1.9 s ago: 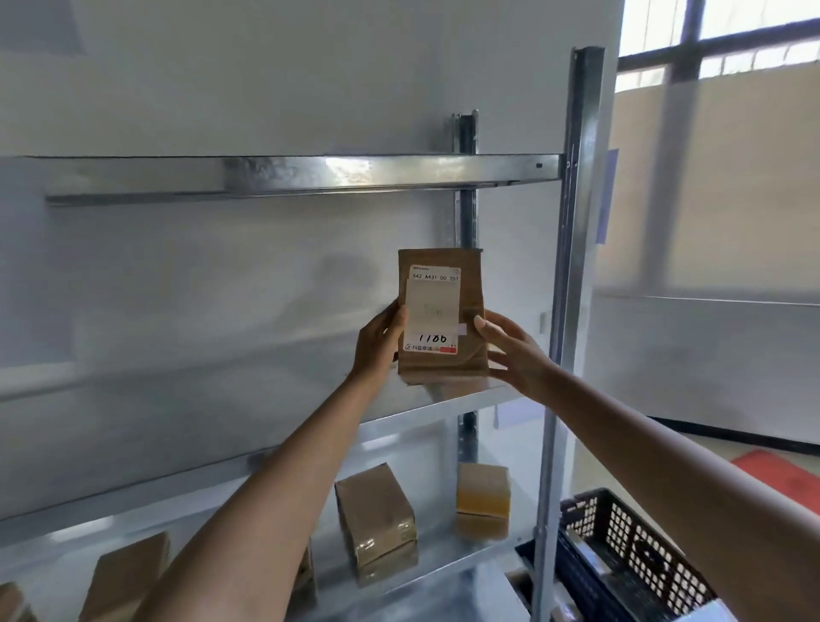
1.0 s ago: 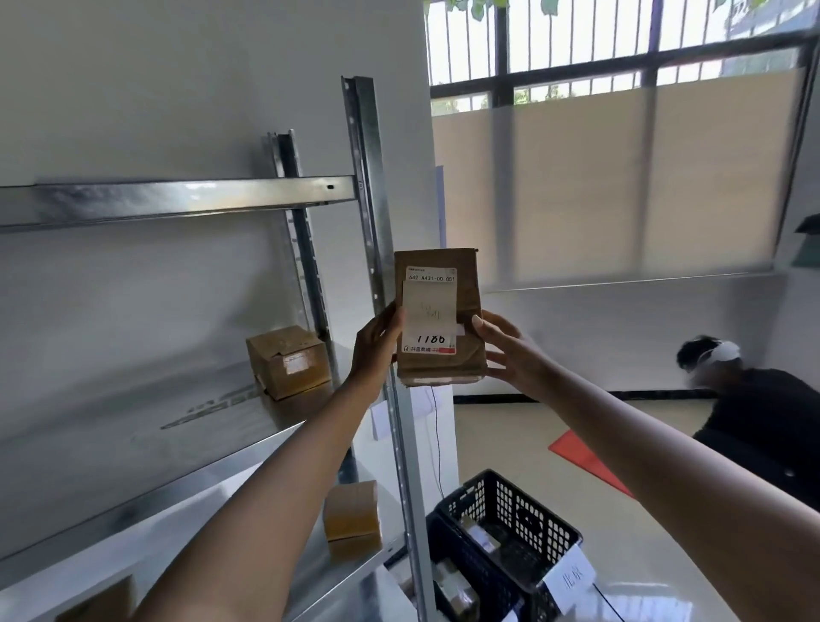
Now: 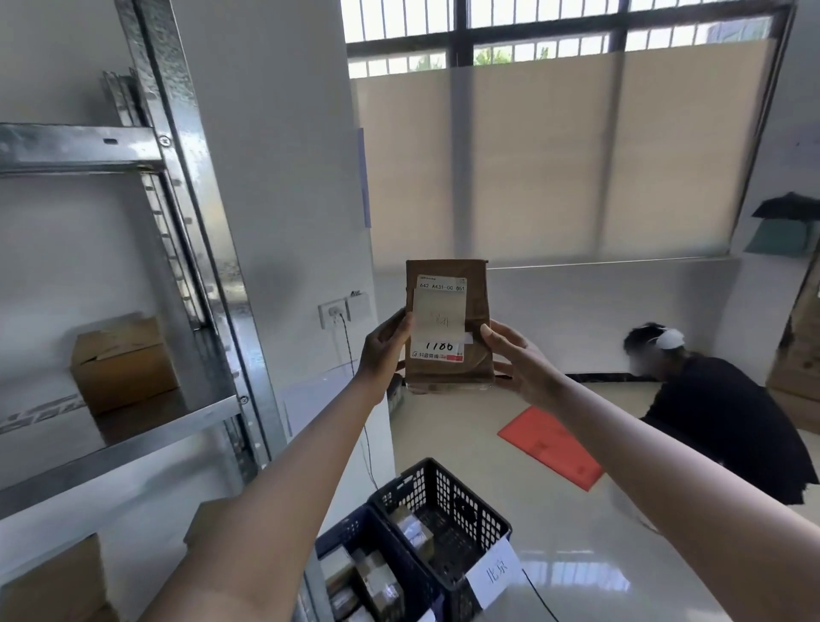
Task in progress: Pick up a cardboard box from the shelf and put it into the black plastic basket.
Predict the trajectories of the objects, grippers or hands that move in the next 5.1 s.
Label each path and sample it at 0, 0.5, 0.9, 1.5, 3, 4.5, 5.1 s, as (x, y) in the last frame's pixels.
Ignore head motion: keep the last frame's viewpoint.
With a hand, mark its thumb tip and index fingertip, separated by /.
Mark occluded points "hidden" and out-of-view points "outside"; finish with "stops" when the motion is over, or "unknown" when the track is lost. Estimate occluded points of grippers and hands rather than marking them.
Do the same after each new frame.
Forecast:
brown cardboard box with white label marked 1186: (448, 323) (448, 291) (423, 297) (413, 309) (466, 324) (459, 469) (459, 516)
left hand: (409, 316)/(411, 307) (422, 290)/(422, 286) (402, 298)/(403, 296) (388, 313)/(388, 313) (437, 338)/(435, 336) (439, 479)/(428, 476) (443, 522)/(435, 521)
right hand: (480, 332)/(476, 324) (473, 298)/(474, 297) (445, 303)/(448, 305) (429, 314)/(426, 319) (471, 333)/(461, 336) (462, 465)/(453, 468) (465, 513)/(457, 509)

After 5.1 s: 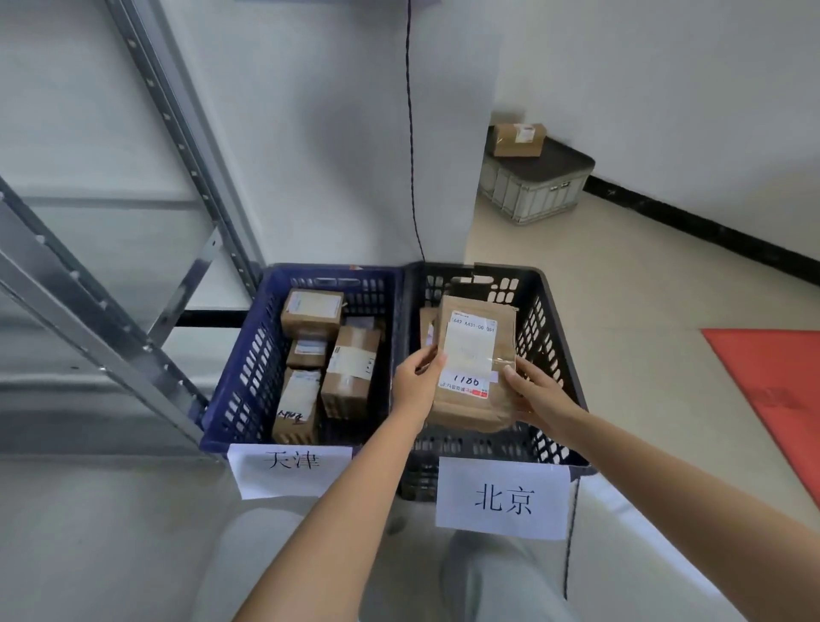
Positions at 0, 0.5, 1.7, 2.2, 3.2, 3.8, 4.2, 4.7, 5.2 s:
brown cardboard box with white label marked 1186: (474, 363) (461, 379) (450, 423) (454, 413) (454, 413) hidden hidden hidden hidden
left hand: (442, 353)/(436, 343) (430, 381)/(428, 378) (428, 424)/(417, 419) (455, 319)/(440, 298) (172, 95)/outside unknown
right hand: (503, 372)/(498, 357) (484, 391)/(478, 385) (468, 425)/(476, 414) (476, 325)/(489, 309) (239, 60)/outside unknown

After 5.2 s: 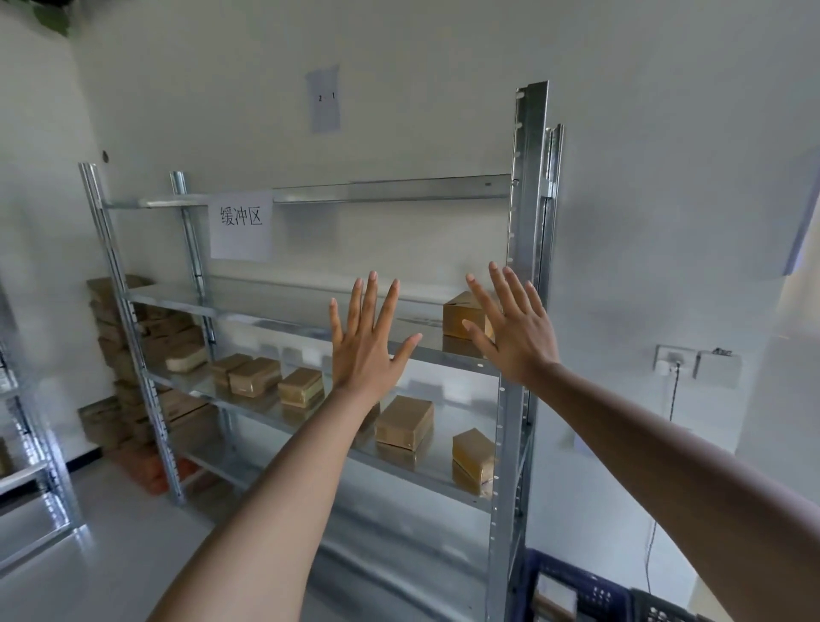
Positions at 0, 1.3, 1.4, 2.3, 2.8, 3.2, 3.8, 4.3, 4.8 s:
cardboard box with orange tape and white note: (466, 315) (466, 315) (466, 315) (463, 285) (450, 270) (444, 271) (446, 270) (442, 269) (438, 268)
left hand: (418, 331)/(391, 280) (438, 275)/(422, 275) (442, 279)/(428, 279) (441, 264)/(448, 278) (437, 260)/(432, 257) (437, 255)/(437, 267) (433, 268)/(440, 267) (419, 266)/(426, 248) (422, 263)/(425, 268)
right hand: (467, 320)/(474, 278) (481, 273)/(506, 269) (489, 280)/(511, 282) (479, 270)/(477, 280) (455, 260)/(472, 264) (457, 271)/(458, 269) (456, 274)/(456, 268) (439, 265)/(462, 274) (456, 273)/(459, 269)

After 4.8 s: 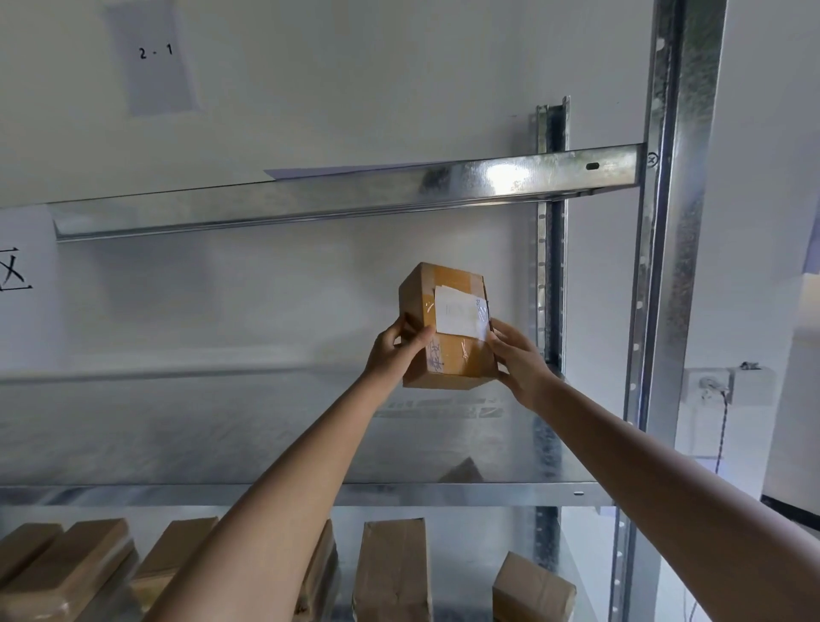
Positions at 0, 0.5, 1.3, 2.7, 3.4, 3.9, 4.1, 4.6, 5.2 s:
cardboard box with orange tape and white note: (447, 326) (453, 331) (445, 378) outside outside outside outside outside outside
left hand: (438, 326)/(430, 330) (421, 335)/(414, 315) (411, 372)/(402, 351) outside outside outside outside outside outside
right hand: (486, 330)/(478, 320) (483, 336)/(479, 324) (479, 373)/(485, 355) outside outside outside outside outside outside

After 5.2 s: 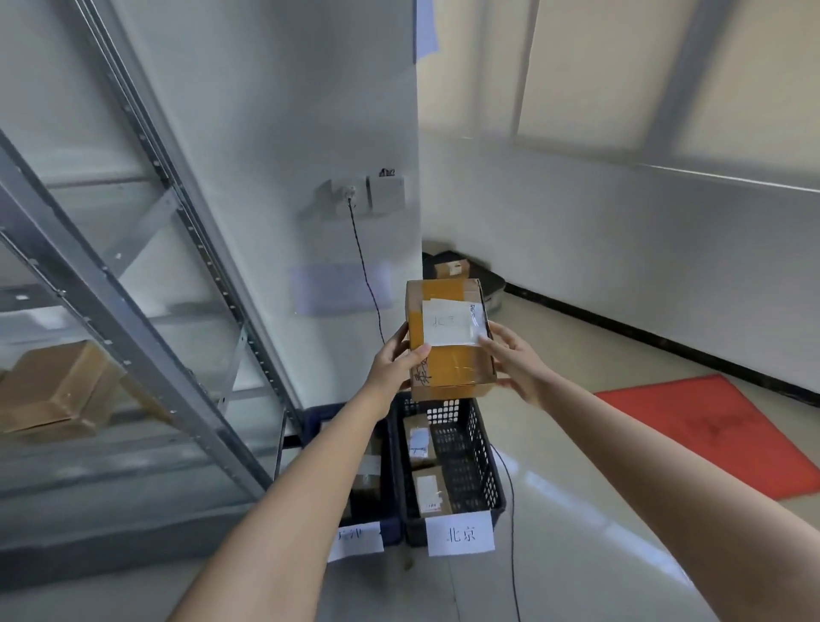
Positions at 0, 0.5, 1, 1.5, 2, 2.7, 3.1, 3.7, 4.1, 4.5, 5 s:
cardboard box with orange tape and white note: (450, 339) (436, 312) (421, 324) (447, 407) (425, 416) (444, 436) (450, 432) (452, 435) stops
left hand: (428, 343)/(414, 325) (413, 318)/(399, 299) (403, 330)/(390, 314) (433, 420)/(412, 400) (416, 424)/(403, 409) (436, 441)/(426, 430) (442, 437)/(435, 430) (441, 441)/(437, 434) (441, 452)/(436, 445) stops
right hand: (477, 338)/(480, 325) (462, 312)/(468, 300) (444, 325)/(451, 314) (468, 406)/(466, 394) (442, 414)/(440, 404) (457, 438)/(458, 429) (463, 432)/(464, 427) (464, 437)/(463, 433) (464, 444)/(464, 440) (464, 437)/(462, 442) (463, 436)/(464, 437)

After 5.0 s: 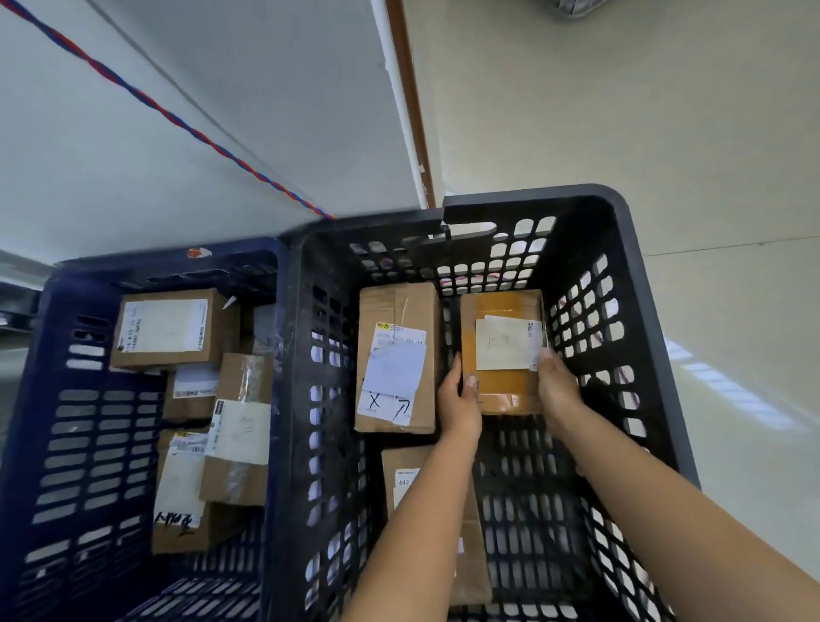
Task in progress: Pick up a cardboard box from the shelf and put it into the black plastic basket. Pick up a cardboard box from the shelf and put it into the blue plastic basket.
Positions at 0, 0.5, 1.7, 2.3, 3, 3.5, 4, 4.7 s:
left hand: (472, 379)/(457, 352) (461, 348)/(444, 288) unknown
right hand: (544, 348)/(544, 343) (505, 354)/(536, 308) unknown

